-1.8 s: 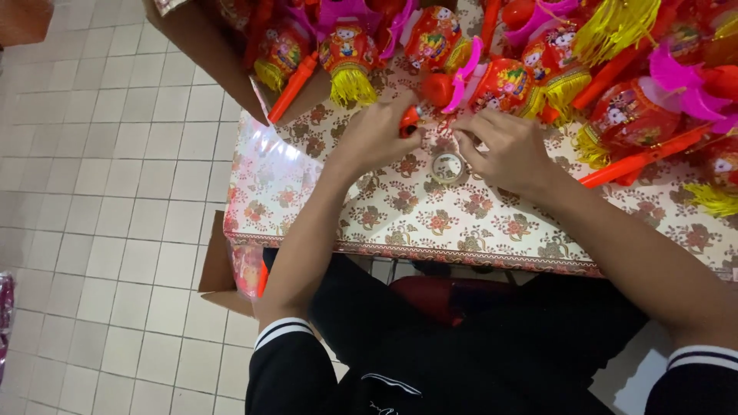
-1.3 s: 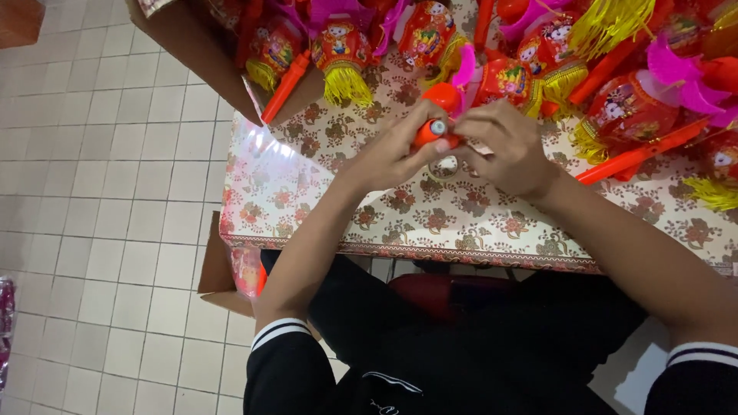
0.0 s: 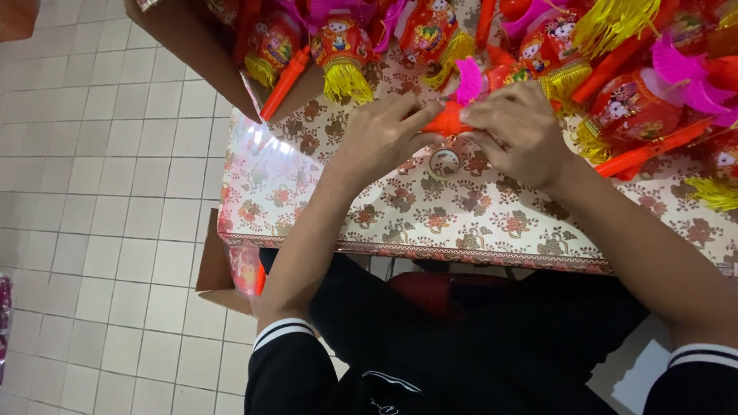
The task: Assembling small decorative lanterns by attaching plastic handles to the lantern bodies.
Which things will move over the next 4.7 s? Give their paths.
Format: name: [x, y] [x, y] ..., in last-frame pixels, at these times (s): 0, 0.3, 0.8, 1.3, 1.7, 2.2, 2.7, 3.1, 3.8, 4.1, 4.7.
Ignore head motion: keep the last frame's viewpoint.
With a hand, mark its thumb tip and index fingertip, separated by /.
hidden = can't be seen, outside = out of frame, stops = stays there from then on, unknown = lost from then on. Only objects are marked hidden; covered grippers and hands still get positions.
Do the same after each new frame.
left hand: [444, 139]/[437, 111] [420, 119]/[442, 99] [431, 130]/[443, 129] [433, 129]/[435, 132] [436, 136]/[442, 120] [435, 133]/[440, 120] [440, 132]/[437, 94] [442, 135]/[426, 114] [445, 136]/[433, 113] [439, 120]/[438, 122] [447, 135]/[440, 116]
right hand: [465, 134]/[468, 122] [467, 131]/[476, 109] [466, 128]/[465, 126] [469, 127]/[466, 122] [470, 133]/[474, 126] [462, 135]/[471, 123] [469, 127]/[479, 112] [466, 130]/[476, 111] [466, 129]/[480, 113] [463, 131]/[472, 110] [467, 123]/[480, 113]

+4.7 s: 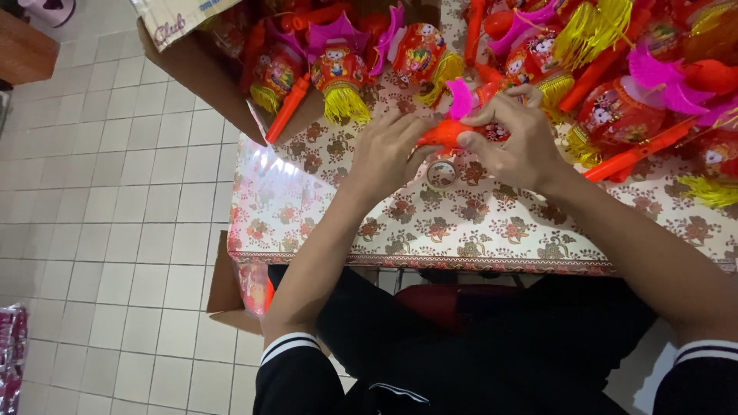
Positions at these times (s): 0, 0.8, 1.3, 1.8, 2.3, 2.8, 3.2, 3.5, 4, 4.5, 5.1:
red lantern with pink top and yellow tassel: [489, 99] [482, 119] [467, 92] [466, 98] [467, 100] [466, 102] [475, 101] [476, 95] [482, 90] stops
orange-red plastic lantern handle: [424, 139] [393, 93] [383, 79] [388, 81] [386, 81] [393, 83] [400, 106] [415, 141] [422, 147] [428, 144] [419, 146]
small orange-red handle cap: [464, 131] hidden hidden hidden hidden hidden hidden hidden [454, 143] stops
left hand: [441, 147]/[434, 130] [400, 102]/[395, 82] [380, 100]/[394, 76] [383, 101]/[404, 104] [380, 97]/[403, 101] [388, 99]/[405, 110] [401, 115]/[406, 99] [415, 148]/[412, 155] [430, 153]/[430, 140] [435, 144]/[432, 147] [444, 160]/[433, 137]
right hand: [460, 135]/[472, 125] [474, 167]/[463, 81] [464, 115]/[501, 40] [469, 112]/[494, 53] [462, 119]/[495, 51] [460, 122]/[497, 51] [466, 131]/[468, 67] [472, 129]/[460, 76] [446, 151]/[449, 129] [440, 137]/[444, 131] [440, 146]/[451, 130]

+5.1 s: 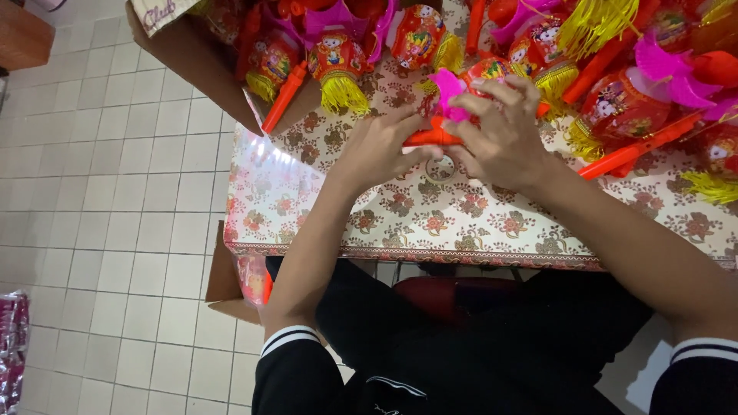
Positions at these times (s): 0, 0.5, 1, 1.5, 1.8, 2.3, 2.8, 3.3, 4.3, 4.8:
orange-red plastic lantern handle: [417, 138] [418, 134] [417, 139] [422, 133] [421, 129] [406, 118] [403, 130] [410, 120] stops
small orange-red handle cap: [452, 136] [451, 131] [452, 136] [454, 134] [455, 153] [457, 185] stops
blue and white battery: hidden hidden hidden [446, 133] [448, 127] [464, 111] [441, 165] [433, 162] stops
left hand: [442, 153]/[432, 129] [438, 135]/[431, 120] [442, 150]/[424, 133] [424, 125]/[434, 121] [432, 130]/[434, 120] [409, 109]/[417, 109] [423, 135]/[422, 123] [433, 127]/[442, 129] [400, 104]/[404, 110] [415, 118]/[414, 108]
right hand: [439, 138]/[450, 122] [442, 129]/[453, 118] [435, 141]/[450, 121] [450, 125]/[461, 126] [452, 124]/[448, 105] [484, 104]/[491, 95] [447, 159]/[447, 144] [435, 154]/[445, 128] [466, 172]/[464, 156] [453, 198]/[459, 171]

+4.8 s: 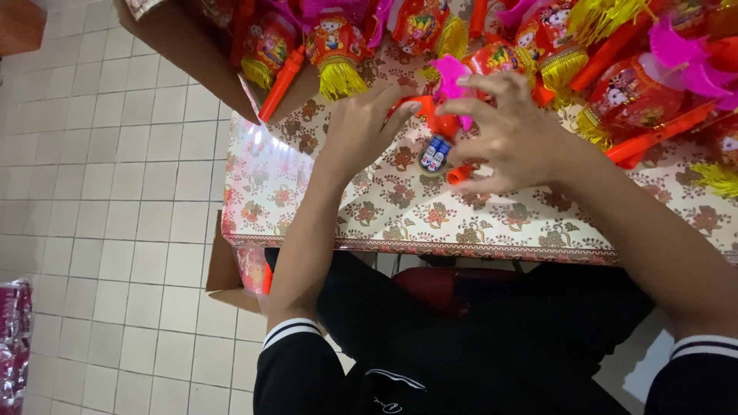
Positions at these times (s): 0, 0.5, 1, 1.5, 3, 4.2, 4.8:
red lantern with pink top and yellow tassel: [490, 66] [483, 61] [484, 61] [484, 61] [484, 61] [471, 83] [468, 76]
orange-red plastic lantern handle: [406, 105] [409, 105] [429, 113] [433, 113] [427, 115] [402, 69] [393, 80]
small orange-red handle cap: [459, 174] [474, 103] [461, 118] [468, 112] [469, 112] hidden hidden
left hand: [416, 105]/[415, 95] [417, 109]/[421, 92] [441, 124]/[446, 107] [439, 120]/[445, 91] [445, 130]/[424, 105] [386, 85]/[398, 90] [444, 115]/[415, 65]
right hand: [455, 190]/[461, 161] [465, 115]/[470, 85] [448, 128]/[462, 106] [451, 132]/[462, 97] [451, 124]/[464, 99] [509, 92]/[478, 63] [471, 101]/[506, 20]

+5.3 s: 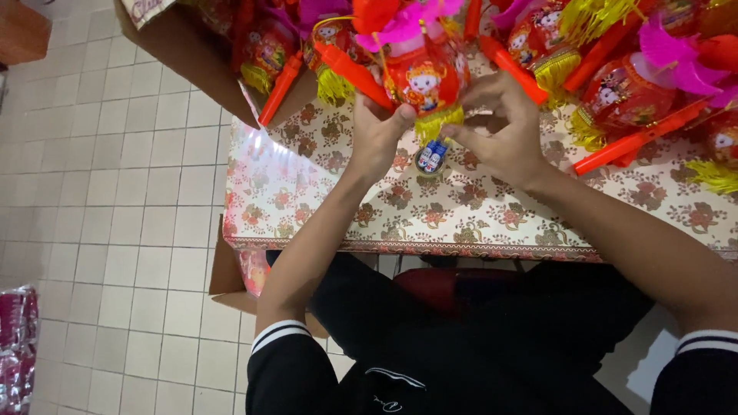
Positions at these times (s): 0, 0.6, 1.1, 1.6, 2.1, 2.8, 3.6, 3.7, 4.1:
red lantern with pink top and yellow tassel: [422, 74] [398, 64] [402, 68] [425, 84] [404, 65] [423, 79] [435, 93] [427, 86] [403, 70]
orange-red plastic lantern handle: [354, 75] [332, 74] [334, 82] [357, 114] [349, 111] [355, 120] [370, 128] [361, 124] [338, 111]
left hand: [412, 110]/[396, 88] [375, 98]/[369, 72] [401, 117]/[387, 63] [423, 117]/[394, 130] [383, 104]/[390, 67] [411, 120]/[420, 90] [428, 115]/[414, 117] [425, 114]/[392, 128] [376, 115]/[380, 112]
right hand: [442, 128]/[464, 99] [443, 140]/[447, 143] [457, 137]/[450, 127] [458, 129]/[452, 112] [452, 126]/[444, 98] [452, 133]/[438, 111] [447, 152]/[437, 148] [445, 145]/[444, 161] [440, 148]/[440, 108]

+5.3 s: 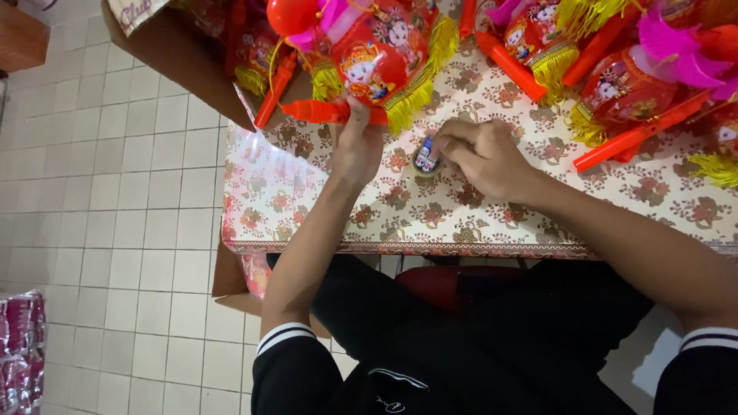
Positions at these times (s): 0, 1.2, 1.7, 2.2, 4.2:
red lantern with pink top and yellow tassel: [378, 55] [460, 59] [504, 42] [512, 31] hidden
orange-red plastic lantern handle: [332, 112] [398, 130] [376, 101] [376, 89] [398, 20]
small orange-red handle cap: [379, 116] [418, 157] [377, 147] [371, 148] hidden
left hand: [344, 96]/[367, 94] [415, 113]/[408, 110] [360, 75]/[397, 53] [365, 80]/[395, 61] [425, 34]/outside
right hand: [442, 138]/[434, 159] [468, 97]/[496, 28] [501, 75]/[553, 10] [509, 66]/[557, 5] [463, 76]/[458, 60]

